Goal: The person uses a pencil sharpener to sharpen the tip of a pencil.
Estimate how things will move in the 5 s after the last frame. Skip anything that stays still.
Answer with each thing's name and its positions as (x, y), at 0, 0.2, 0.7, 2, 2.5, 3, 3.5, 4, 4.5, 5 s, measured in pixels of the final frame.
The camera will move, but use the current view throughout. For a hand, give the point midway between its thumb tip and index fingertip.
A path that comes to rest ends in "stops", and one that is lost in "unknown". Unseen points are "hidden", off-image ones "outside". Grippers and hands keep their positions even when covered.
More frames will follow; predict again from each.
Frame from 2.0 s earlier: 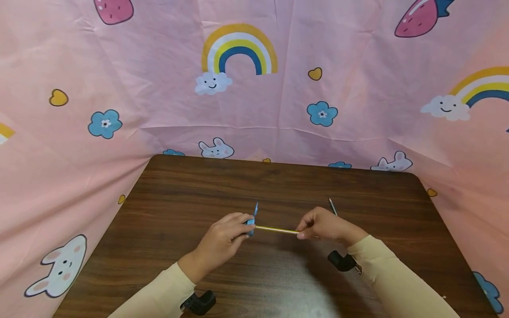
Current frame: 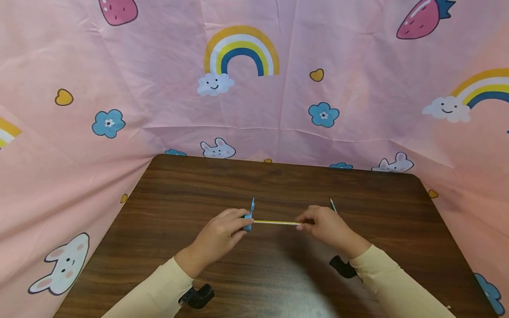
yellow striped pencil: (278, 223) (276, 218) (275, 215) (273, 220) (274, 222) (276, 230) (275, 222) (276, 223) (279, 233) (276, 222)
right hand: (288, 227) (288, 220) (292, 213) (288, 216) (289, 218) (288, 238) (286, 220) (289, 219) (288, 240) (285, 223)

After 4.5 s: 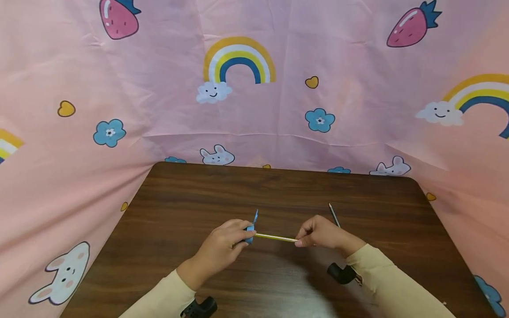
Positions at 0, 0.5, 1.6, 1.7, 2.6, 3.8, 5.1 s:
blue pencil sharpener: (250, 233) (246, 227) (246, 230) (246, 230) (244, 227) (243, 226) (246, 218)
yellow striped pencil: (278, 238) (274, 226) (276, 234) (275, 233) (272, 224) (272, 221) (274, 218)
left hand: (244, 238) (242, 229) (242, 234) (240, 234) (241, 226) (240, 226) (242, 220)
right hand: (287, 244) (284, 227) (289, 241) (287, 238) (285, 219) stops

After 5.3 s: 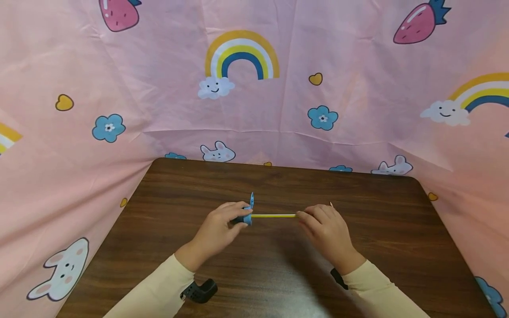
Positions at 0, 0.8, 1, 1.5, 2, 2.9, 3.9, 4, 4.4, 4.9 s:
yellow striped pencil: (275, 216) (276, 221) (278, 229) (271, 213) (274, 219) (272, 212) (277, 224) (276, 220) (272, 214) (276, 217)
right hand: (289, 216) (286, 229) (288, 234) (285, 210) (287, 215) (288, 211) (288, 230) (288, 224) (286, 211) (290, 211)

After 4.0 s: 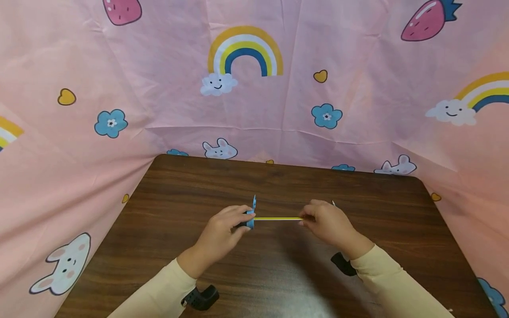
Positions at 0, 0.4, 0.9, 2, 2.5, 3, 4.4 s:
right hand: (290, 223) (288, 210) (293, 210) (287, 216) (293, 212) (286, 223) (287, 218)

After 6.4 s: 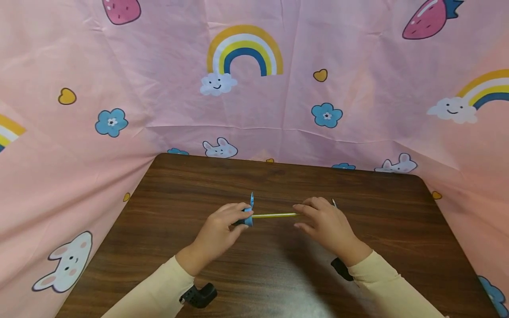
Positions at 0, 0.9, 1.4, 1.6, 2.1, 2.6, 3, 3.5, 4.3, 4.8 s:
right hand: (287, 218) (287, 230) (286, 216) (287, 212) (287, 217) (286, 222) (286, 210) (285, 219) (285, 212) (289, 213)

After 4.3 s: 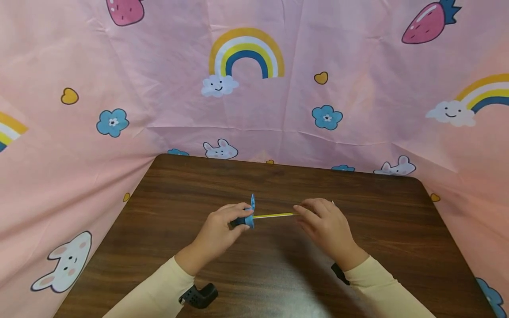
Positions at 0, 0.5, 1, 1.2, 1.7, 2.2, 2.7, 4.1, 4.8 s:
blue pencil sharpener: (247, 219) (249, 222) (253, 221) (252, 221) (251, 220) (238, 211) (239, 211) (244, 215) (249, 216)
yellow striped pencil: (275, 216) (277, 219) (280, 224) (279, 222) (279, 221) (295, 211) (301, 206) (324, 202) (338, 210)
left hand: (244, 220) (245, 221) (248, 226) (247, 225) (246, 224) (234, 217) (233, 215) (240, 215) (245, 216)
right hand: (286, 213) (289, 214) (288, 230) (288, 228) (289, 226) (306, 218) (310, 216) (330, 216) (342, 222)

